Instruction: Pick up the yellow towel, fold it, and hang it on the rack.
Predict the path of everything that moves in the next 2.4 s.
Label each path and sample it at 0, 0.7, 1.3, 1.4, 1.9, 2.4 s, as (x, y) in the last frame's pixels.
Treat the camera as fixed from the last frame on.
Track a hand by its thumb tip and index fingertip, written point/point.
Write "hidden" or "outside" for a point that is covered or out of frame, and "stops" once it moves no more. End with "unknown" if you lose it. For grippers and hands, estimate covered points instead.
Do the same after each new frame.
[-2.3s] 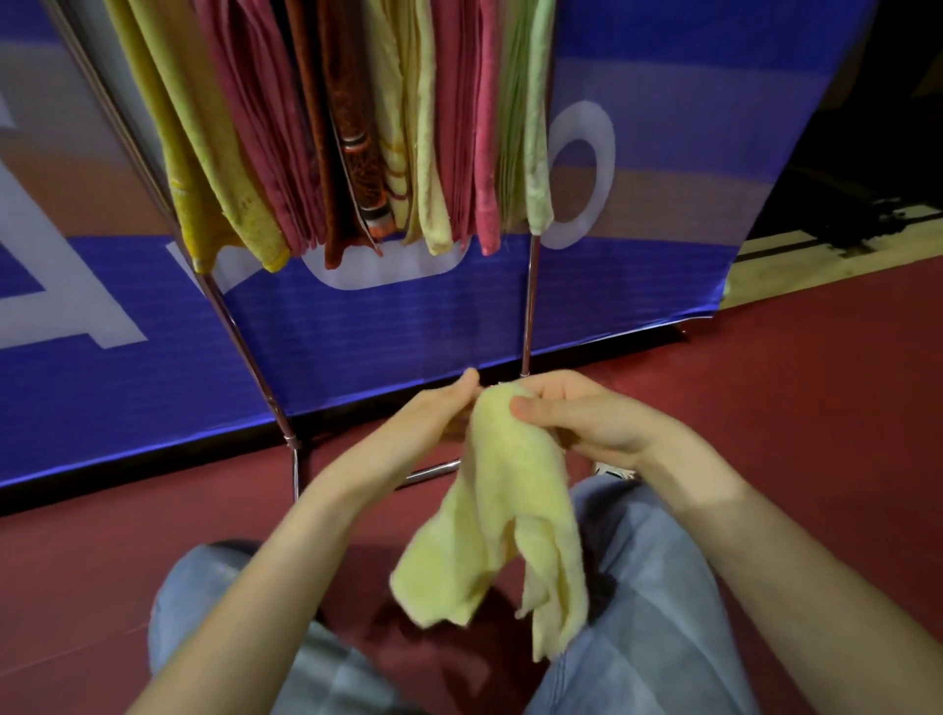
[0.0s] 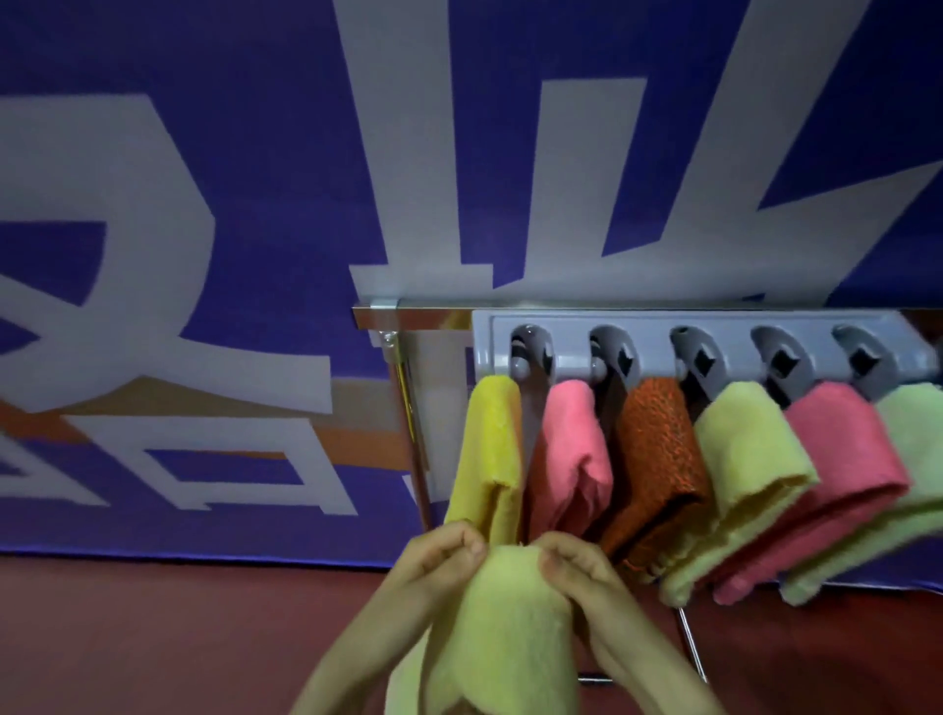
pale yellow towel: (501, 634) (509, 524) (484, 458) (490, 457) (489, 448) hidden
left hand: (488, 545)/(479, 576) (499, 435)/(483, 465) (469, 378)/(462, 401) (475, 375)/(470, 397) (465, 379)/(460, 397) unknown
right hand: (538, 576)/(516, 581) (530, 442)/(522, 447) (498, 370)/(492, 381) (513, 369)/(503, 373) (487, 363)/(487, 370) unknown

